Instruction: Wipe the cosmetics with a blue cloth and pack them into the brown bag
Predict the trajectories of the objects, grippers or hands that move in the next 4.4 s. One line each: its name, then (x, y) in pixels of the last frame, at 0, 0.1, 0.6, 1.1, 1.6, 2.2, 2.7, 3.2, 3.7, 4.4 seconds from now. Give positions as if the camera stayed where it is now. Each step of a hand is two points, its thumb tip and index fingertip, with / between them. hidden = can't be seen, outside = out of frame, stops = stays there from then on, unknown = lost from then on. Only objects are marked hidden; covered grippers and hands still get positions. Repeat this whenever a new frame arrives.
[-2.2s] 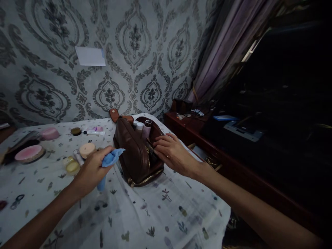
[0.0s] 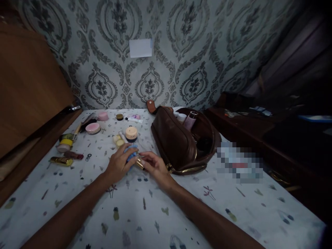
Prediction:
blue cloth: (131, 154) (130, 166) (129, 171) (129, 171) (128, 170) (128, 167) (127, 162) (135, 154) (136, 155) (131, 166)
small dark bottle with gold cap: (139, 163) (138, 164) (137, 168) (136, 170) (137, 166) (134, 168) (134, 162) (138, 155) (141, 156) (142, 155)
left hand: (134, 153)/(137, 150) (133, 153)/(136, 158) (135, 152)/(130, 164) (133, 150)/(129, 159) (132, 149)/(129, 158) (133, 150)/(131, 158) (124, 143)/(131, 147) (145, 162)/(144, 151) (145, 163)/(144, 154) (136, 151)/(138, 154)
right hand: (139, 161)/(138, 156) (139, 162)/(137, 157) (137, 176)/(135, 159) (136, 166)/(134, 160) (133, 170)/(137, 166) (134, 170)/(134, 170) (137, 166)/(134, 166) (139, 164)/(142, 166) (139, 163)/(141, 164) (150, 152)/(148, 149)

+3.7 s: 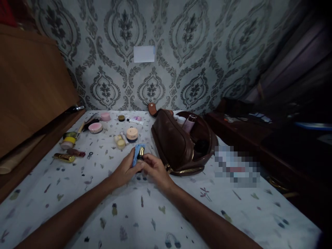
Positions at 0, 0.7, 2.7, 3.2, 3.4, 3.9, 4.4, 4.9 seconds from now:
blue cloth: (136, 154) (131, 164) (159, 159) (177, 142) (176, 143) (175, 143) (175, 143) (197, 138)
small dark bottle with gold cap: (141, 154) (142, 153) (174, 148) (212, 126) (204, 130) (197, 134) (196, 132) (200, 131)
left hand: (145, 161)/(144, 153) (136, 149)/(138, 153) (162, 140)/(163, 138) (183, 143)/(190, 139) (180, 145)/(188, 138) (178, 146)/(188, 137) (178, 147)/(188, 136) (207, 143)/(203, 142)
right hand: (138, 161)/(140, 162) (149, 151)/(148, 148) (186, 148)/(181, 143) (216, 122)/(216, 117) (205, 129)/(205, 128) (197, 137)/(196, 136) (196, 133)/(193, 130) (200, 133)/(199, 134)

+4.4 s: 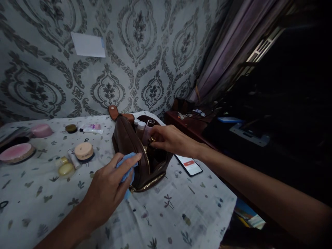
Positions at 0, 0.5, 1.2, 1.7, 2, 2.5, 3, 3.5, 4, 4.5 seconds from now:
blue cloth: (127, 165) (151, 152) (155, 157) (156, 158) (156, 158) (155, 159) (156, 158) (136, 153) (96, 187) hidden
small dark bottle with gold cap: (151, 142) (155, 140) (154, 136) (154, 133) (162, 130) (156, 143) hidden hidden hidden hidden
left hand: (131, 169)/(142, 152) (160, 158)/(157, 155) (165, 174)/(163, 159) (161, 173)/(164, 158) (161, 173)/(164, 158) (161, 172)/(163, 159) (161, 172)/(163, 157) (146, 148)/(148, 146) (108, 171)/(107, 172) (93, 188)/(102, 184)
right hand: (152, 143)/(149, 139) (155, 142)/(155, 143) (158, 149)/(156, 149) (152, 125)/(155, 128) (155, 115)/(154, 125) (162, 145)/(153, 146) (159, 148)/(155, 150) (159, 143)/(153, 149) (161, 143)/(157, 148) (142, 206)/(134, 214)

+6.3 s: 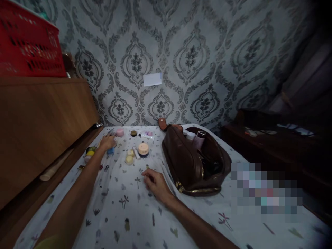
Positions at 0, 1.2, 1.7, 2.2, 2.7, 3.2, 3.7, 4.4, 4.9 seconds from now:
blue cloth: hidden (112, 160) (114, 161) (116, 162) (119, 162) (133, 167) (140, 172) (133, 187) (141, 177)
round pink compact: hidden hidden hidden hidden (119, 170) (136, 183) (141, 181) (141, 181) (143, 184)
right hand: (145, 178)/(141, 177) (144, 180)/(139, 179) (146, 183)/(140, 179) (146, 180)/(140, 178) (144, 179)/(140, 178) (134, 197)/(135, 169) (137, 194)/(145, 160) (138, 194)/(145, 158) (138, 193)/(142, 160)

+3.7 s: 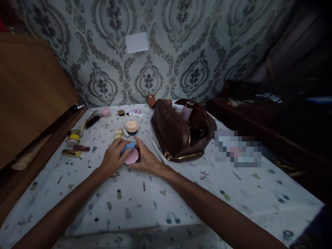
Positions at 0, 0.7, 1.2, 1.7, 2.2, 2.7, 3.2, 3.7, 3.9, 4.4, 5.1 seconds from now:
blue cloth: (129, 147) (123, 162) (130, 151) (120, 149) (123, 147) (122, 153) (121, 148) (120, 148) (120, 147) (124, 147) (131, 151)
round pink compact: (131, 156) (132, 155) (133, 158) (132, 148) (134, 146) (133, 145) (132, 149) (130, 148) (130, 149) (131, 153) (134, 143)
left hand: (130, 148)/(132, 145) (127, 158)/(126, 160) (132, 154)/(134, 151) (122, 141)/(124, 142) (123, 145)/(127, 139) (123, 143)/(128, 144) (121, 143)/(126, 140) (120, 142)/(125, 138) (120, 144)/(126, 138) (122, 147)/(127, 139) (129, 156)/(137, 151)
right hand: (128, 167)/(134, 136) (128, 167)/(133, 134) (128, 167)/(130, 135) (128, 157)/(136, 134) (132, 148)/(136, 136) (138, 141)/(133, 137) (133, 147)/(131, 142) (131, 156)/(128, 144) (129, 158)/(126, 147) (132, 147)/(128, 147) (138, 138)/(133, 142)

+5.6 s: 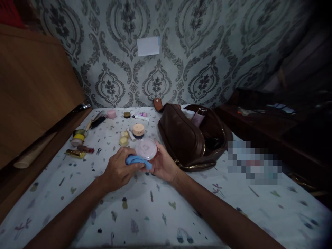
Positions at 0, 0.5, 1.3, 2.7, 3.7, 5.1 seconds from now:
blue cloth: (138, 161) (130, 154) (126, 153) (136, 158) (194, 140) (184, 142)
round pink compact: (146, 149) (149, 154) (145, 154) (149, 155) (239, 116) (205, 138)
left hand: (136, 164)/(143, 165) (134, 159)/(138, 160) (127, 152)/(134, 151) (138, 154)/(138, 145) (194, 147)/(214, 145) (187, 151)/(208, 148)
right hand: (152, 141)/(140, 147) (153, 142)/(145, 147) (150, 144)/(144, 146) (146, 154)/(141, 150) (239, 116)/(238, 106) (210, 142)/(202, 141)

